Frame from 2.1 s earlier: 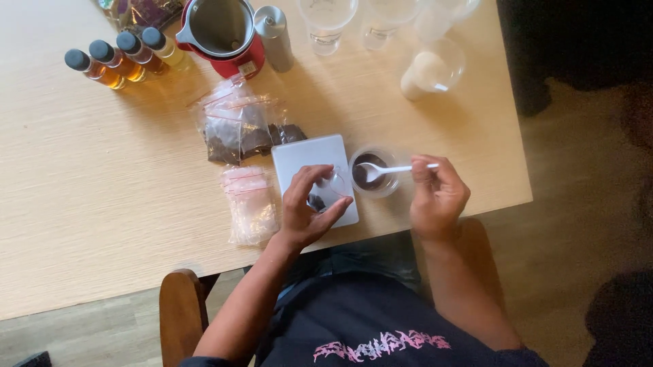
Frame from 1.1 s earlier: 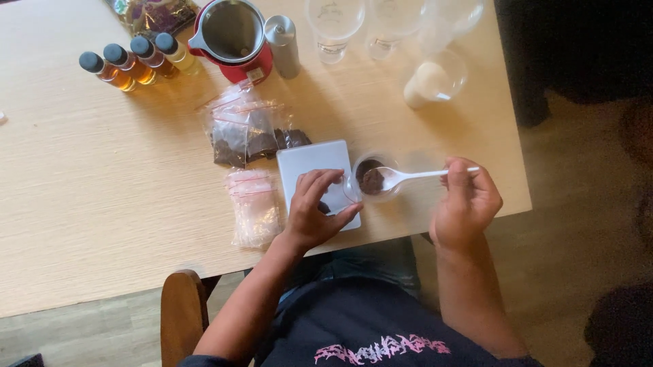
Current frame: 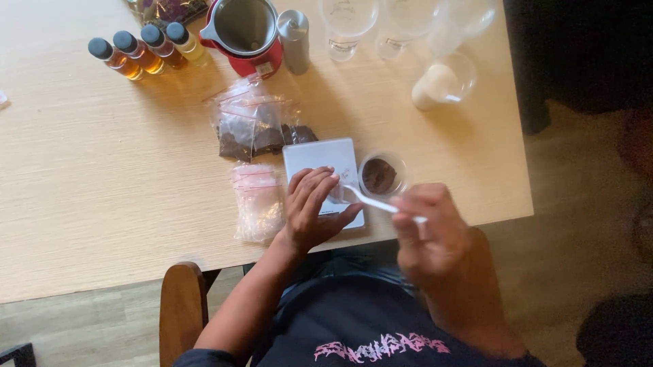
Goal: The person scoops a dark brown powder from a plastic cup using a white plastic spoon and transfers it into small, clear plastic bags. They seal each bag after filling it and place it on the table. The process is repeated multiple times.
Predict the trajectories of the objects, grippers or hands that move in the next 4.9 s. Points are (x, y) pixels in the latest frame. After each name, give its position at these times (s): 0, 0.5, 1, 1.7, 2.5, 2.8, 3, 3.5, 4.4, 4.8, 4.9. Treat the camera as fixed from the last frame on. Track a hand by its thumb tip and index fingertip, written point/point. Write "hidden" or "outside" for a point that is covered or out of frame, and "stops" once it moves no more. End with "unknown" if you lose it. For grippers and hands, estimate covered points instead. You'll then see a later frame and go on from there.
white plastic spoon: (377, 204) (400, 174) stops
small clear zip bag: (338, 193) (306, 184) (283, 207) (285, 220) (284, 221) (285, 219) (289, 217) (287, 220) (286, 197) stops
left hand: (362, 200)/(337, 181) (290, 173)/(297, 160) (307, 207)/(278, 195) (285, 218)/(285, 215) (281, 219)/(283, 220) (284, 215)/(284, 218) (287, 217)/(287, 212) (288, 220)/(288, 219) (291, 217)/(284, 218) (281, 221)/(262, 207) (278, 219)/(275, 206)
right hand: (399, 216)/(393, 209) (416, 169)/(441, 152) (299, 212)/(299, 190) (288, 215)/(288, 207) (291, 218)/(292, 205) (289, 220)/(286, 200) (293, 214)/(291, 201) (291, 220)/(291, 203) (293, 217)/(306, 176) (295, 207)/(307, 178) (292, 212)/(295, 204)

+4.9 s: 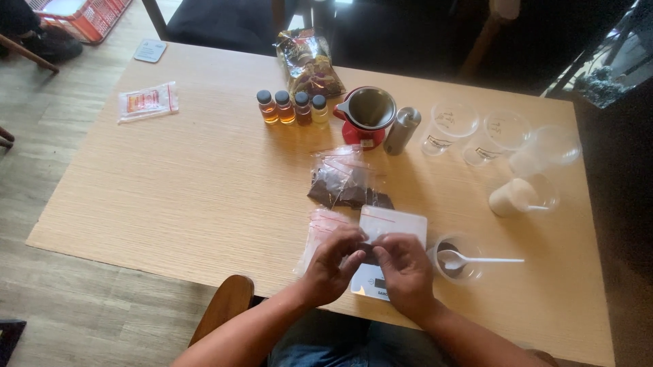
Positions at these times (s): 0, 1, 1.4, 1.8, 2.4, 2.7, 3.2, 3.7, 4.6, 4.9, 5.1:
small clear zip bag: (374, 234) (373, 230) (372, 230) (371, 230) (370, 232) (371, 231) (371, 231) (373, 231) (369, 245) stops
left hand: (362, 254)/(365, 241) (364, 256)/(369, 237) (363, 255)/(371, 236) (366, 255)/(367, 237) (364, 254)/(364, 234) (364, 259)/(365, 233) (360, 261)/(367, 233) (360, 254)/(368, 238) (358, 251)/(350, 225) stops
right hand: (374, 254)/(381, 245) (371, 259)/(371, 238) (373, 258)/(372, 234) (370, 257)/(371, 235) (373, 258)/(371, 239) (374, 259)/(373, 239) (378, 260)/(374, 236) (375, 255)/(374, 242) (372, 260)/(387, 240) (372, 260)/(388, 237) (368, 262)/(386, 234)

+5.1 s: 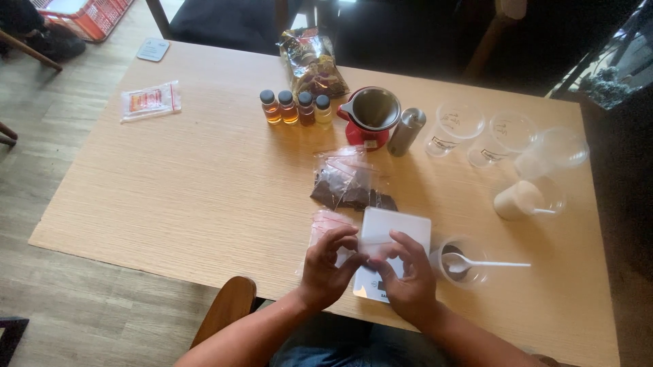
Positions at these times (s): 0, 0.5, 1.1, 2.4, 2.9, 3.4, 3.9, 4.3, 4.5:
small clear zip bag: (373, 251) (372, 250) (375, 248) (372, 219) (359, 177) (354, 172) (353, 175) (354, 180) (354, 180)
left hand: (365, 255)/(356, 232) (363, 256)/(362, 236) (369, 260)/(362, 229) (363, 249)/(367, 224) (351, 187)/(352, 170) (353, 186)/(353, 180) (352, 192)/(355, 189) (320, 192)/(333, 179) (323, 213)/(331, 206)
right hand: (372, 265)/(391, 237) (377, 262)/(396, 240) (378, 262)/(406, 243) (374, 250)/(373, 232) (369, 190)/(366, 171) (361, 187)/(360, 169) (357, 191)/(354, 182) (363, 205)/(360, 202) (350, 219)/(348, 215)

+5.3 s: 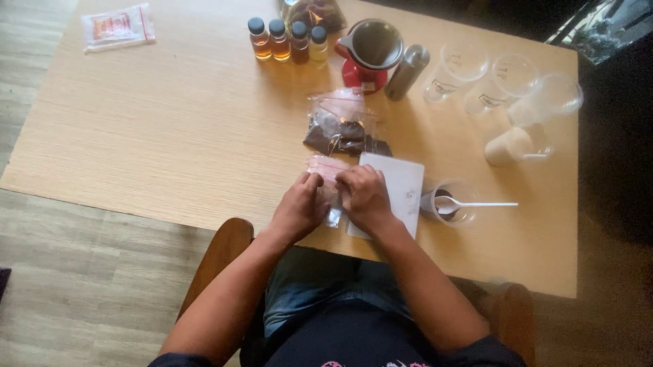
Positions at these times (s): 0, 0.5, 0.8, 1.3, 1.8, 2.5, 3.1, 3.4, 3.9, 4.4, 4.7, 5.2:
white plastic spoon: (473, 205) (473, 205) (473, 205) (473, 205) (469, 207) (470, 210) (482, 205) (483, 205) (488, 207) (475, 208) (466, 208) (442, 217)
small clear zip bag: (329, 188) (355, 193) (379, 198) (387, 196) (415, 197) (408, 205) stops
left hand: (327, 205)/(321, 185) (371, 199)/(360, 169) (392, 205)/(384, 177) (401, 208)/(392, 182) (424, 210)/(424, 183) (415, 218)/(418, 193) (412, 214)/(421, 185) (410, 214)/(418, 186) (411, 216)/(415, 190) (415, 219)/(416, 191) (414, 219)/(415, 191) (420, 217)/(422, 191)
right hand: (336, 180)/(336, 180) (375, 184)/(371, 191) (397, 190)/(392, 198) (450, 198)/(451, 189) (497, 197)/(505, 194) (491, 203)/(482, 199) (525, 193)/(503, 195) (528, 192)/(505, 195) (542, 200)/(521, 196) (522, 201)/(507, 201) (511, 203)/(500, 203) (470, 225)/(463, 215)

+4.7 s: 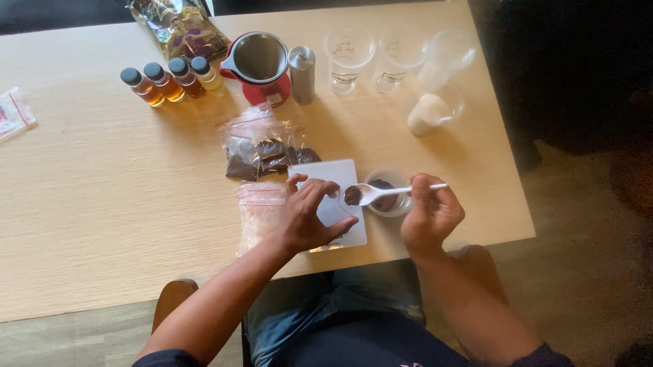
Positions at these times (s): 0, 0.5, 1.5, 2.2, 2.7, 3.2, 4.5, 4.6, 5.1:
white plastic spoon: (394, 191) (369, 209) (406, 181) (407, 181) (417, 178) (376, 202) (409, 178) stops
right hand: (421, 177)/(414, 180) (383, 216)/(377, 207) (425, 166)/(415, 169) (432, 158)/(419, 167) (452, 160)/(436, 162) (395, 200)/(391, 198) (432, 159)/(423, 166) (435, 158)/(425, 165) (444, 166)/(432, 171)

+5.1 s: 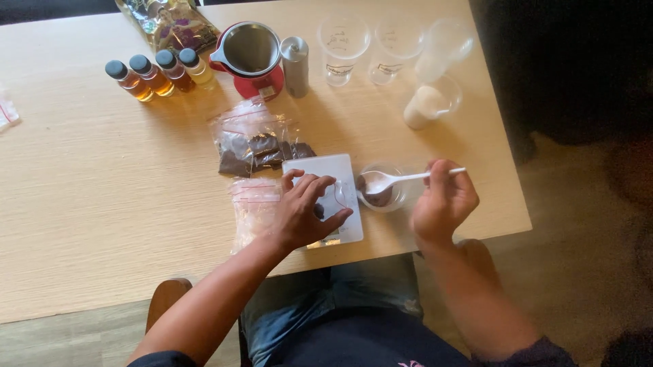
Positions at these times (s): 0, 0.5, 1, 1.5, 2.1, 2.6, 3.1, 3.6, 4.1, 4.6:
white plastic spoon: (407, 177) (368, 195) (363, 202) (395, 174) (394, 179) stops
small clear zip bag: (333, 199) (328, 201) (329, 202) (322, 188) (291, 204) (268, 212) (274, 216) (276, 219) (277, 217) (278, 211)
left hand: (344, 208)/(335, 182) (346, 206)/(336, 182) (348, 205)/(337, 184) (327, 190)/(321, 167) (269, 181)/(281, 180) (272, 210)/(272, 209) (275, 213)/(277, 212) (280, 212)/(281, 213) (280, 213)/(279, 217) (280, 213)/(280, 208)
right hand: (441, 160)/(428, 165) (386, 190)/(380, 190) (369, 211)/(365, 204) (414, 165)/(428, 155) (313, 204)/(323, 175) (280, 206)/(282, 215) (282, 210)/(285, 217) (280, 212)/(283, 217) (283, 210)/(286, 219) (291, 206)/(295, 215)

